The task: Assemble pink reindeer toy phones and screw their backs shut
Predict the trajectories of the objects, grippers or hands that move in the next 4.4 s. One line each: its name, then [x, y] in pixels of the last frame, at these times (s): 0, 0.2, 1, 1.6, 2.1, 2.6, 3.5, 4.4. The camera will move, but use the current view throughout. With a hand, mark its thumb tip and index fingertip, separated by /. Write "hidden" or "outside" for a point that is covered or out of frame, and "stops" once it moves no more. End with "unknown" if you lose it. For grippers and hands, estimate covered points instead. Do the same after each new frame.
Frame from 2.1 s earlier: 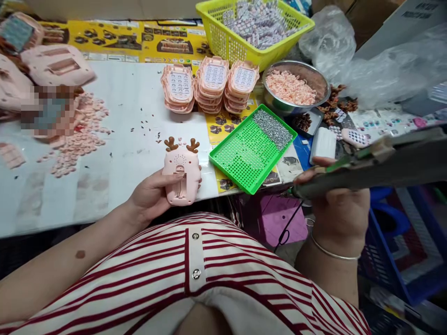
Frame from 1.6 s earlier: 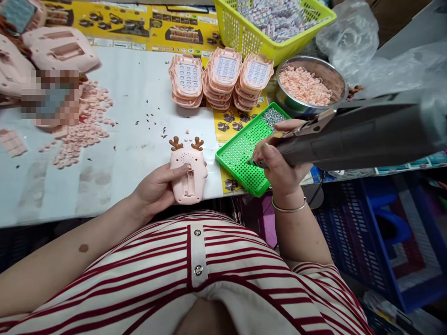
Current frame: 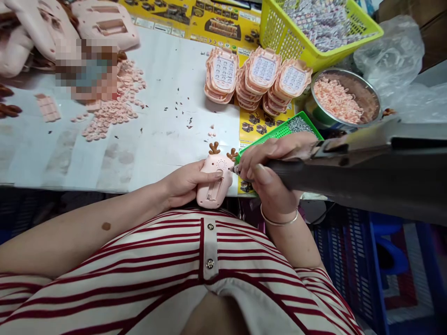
pink reindeer toy phone: [214, 181] [214, 181] [215, 179] [217, 183] [215, 184] [213, 184] [212, 167] [213, 163]
grey electric screwdriver: hidden [359, 172] [390, 177] [381, 189] [349, 163] [355, 184] [383, 175] [367, 219]
left hand: [227, 174]/[229, 166] [228, 176]/[230, 168] [224, 174]/[225, 165] [227, 186]/[226, 175] [229, 183]/[229, 174] [228, 187]/[231, 177] [216, 160]/[218, 148] [219, 154]/[218, 145]

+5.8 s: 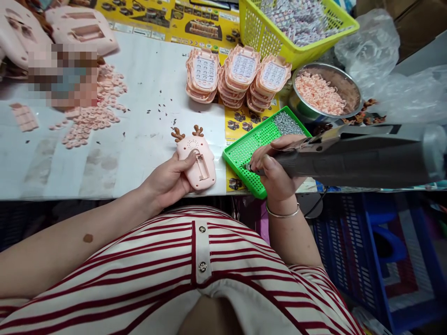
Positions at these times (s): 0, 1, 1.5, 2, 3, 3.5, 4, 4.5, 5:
pink reindeer toy phone: [196, 162] [196, 156] [199, 157] [162, 171] hidden hidden hidden hidden hidden
grey electric screwdriver: [356, 156] [318, 188] [326, 191] hidden hidden hidden [351, 175] stops
pink antlered phone back shell with circuit board: hidden outside outside outside outside outside [89, 130] [111, 122] [110, 149]
pink phone front shell with keypad: [203, 71] [203, 71] [203, 71] [203, 71] [203, 71] [203, 71] [204, 61] [176, 88] [150, 153]
left hand: [199, 153]/[199, 142] [200, 146]/[198, 138] [202, 148]/[201, 138] [131, 173]/[179, 152] outside outside [64, 130]/[90, 117] [100, 132]/[117, 115] [78, 169]/[108, 149]
right hand: [260, 157]/[272, 143] [188, 187]/[201, 170] [201, 207]/[212, 190] unknown

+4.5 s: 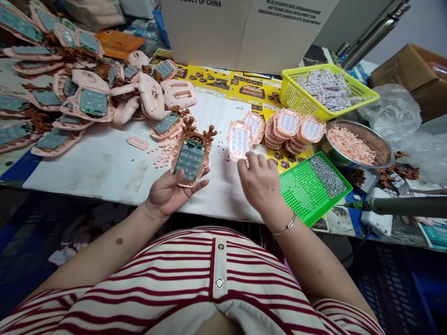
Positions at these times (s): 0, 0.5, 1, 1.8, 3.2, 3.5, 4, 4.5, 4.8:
pink antlered phone back shell with circuit board: [191, 158] [194, 181] [203, 184] [201, 146] [205, 181] [198, 192] [207, 203] [193, 209] [200, 185]
pink phone front shell with keypad: [240, 140] [220, 187] [220, 199] [219, 188] [248, 190] [248, 188] [236, 188] [231, 185] [228, 183]
left hand: [191, 168]/[197, 155] [185, 196]/[196, 181] [198, 197]/[207, 181] [195, 155]/[194, 182] [209, 164]/[213, 176] [199, 177]/[207, 170] [214, 183]/[232, 172] [189, 167]/[213, 162] [213, 167]/[214, 162]
right hand: [244, 163]/[242, 165] [244, 185]/[233, 169] [226, 198]/[213, 179] [218, 205]/[216, 177] [259, 199]/[232, 177] [260, 196]/[238, 178] [242, 199]/[230, 180] unknown

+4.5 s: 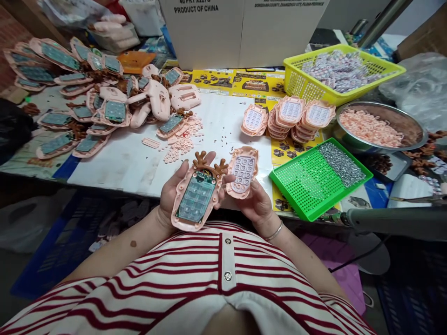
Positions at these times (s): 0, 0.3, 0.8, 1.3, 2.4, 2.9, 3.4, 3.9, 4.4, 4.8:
pink antlered phone back shell with circuit board: [196, 196] [203, 174] [215, 173] [219, 174] [216, 183] [227, 184] [239, 175] [228, 181] [227, 187] [228, 181]
pink phone front shell with keypad: [232, 173] [229, 172] [222, 177] [224, 179] [223, 181] [228, 178] [239, 170] [229, 176] [228, 182] [228, 178]
left hand: [188, 154]/[214, 153] [211, 153]/[215, 153] [232, 160]/[223, 143] [236, 169]/[225, 147] [228, 188]/[224, 171] [226, 181]/[222, 169] [231, 185]/[231, 167] [235, 177]/[232, 162] [226, 184]/[230, 180] [229, 184]/[231, 177]

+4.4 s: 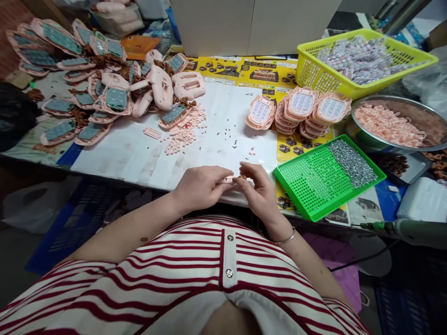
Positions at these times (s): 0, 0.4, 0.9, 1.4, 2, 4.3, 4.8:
grey electric screwdriver: [420, 232] [420, 232] [420, 232] [420, 232] [420, 232] [422, 211] [405, 184]
pink antlered phone back shell with circuit board: [229, 182] [230, 177] [227, 173] [219, 170] [207, 161] [256, 193] [256, 193]
pink phone front shell with keypad: [230, 178] [230, 173] [227, 169] [221, 164] [212, 158] hidden hidden
left hand: [227, 180]/[233, 176] [231, 180]/[233, 172] [221, 175]/[223, 169] [215, 173]/[218, 162] [199, 157]/[223, 152] [265, 187]/[266, 181] [268, 188]/[266, 183]
right hand: [239, 176]/[241, 165] [239, 170]/[237, 174] [230, 171]/[233, 169] [214, 182]/[218, 159] [213, 189]/[212, 161] [337, 184]/[329, 197] [302, 174]/[305, 155]

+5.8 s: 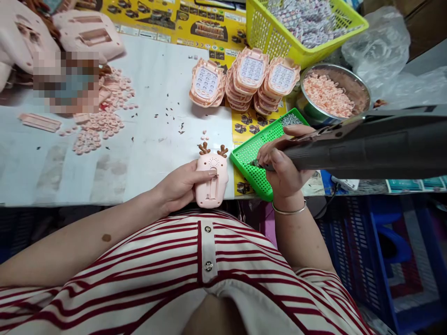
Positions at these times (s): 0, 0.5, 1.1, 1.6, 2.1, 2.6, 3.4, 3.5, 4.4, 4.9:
grey electric screwdriver: [363, 149] [353, 165] [307, 130] [298, 108] [319, 148] [395, 164] [369, 183] [363, 196] [358, 200] [363, 144]
pink antlered phone back shell with circuit board: [211, 180] [211, 182] [209, 181] [210, 182] [205, 190] [207, 178] [206, 164] stops
left hand: [220, 171]/[223, 161] [220, 179]/[222, 169] [221, 179]/[221, 167] [221, 190]/[221, 171] [218, 191]/[213, 193] [214, 172]/[217, 161] [208, 155]/[208, 145] stops
right hand: [272, 151]/[277, 129] [281, 159]/[292, 135] [222, 149]/[240, 118] [240, 113]/[248, 132] [204, 173]/[216, 154] [292, 157]/[307, 147] [293, 168]/[310, 148] [280, 190]/[302, 162] [253, 200]/[272, 174] [282, 145]/[282, 128]

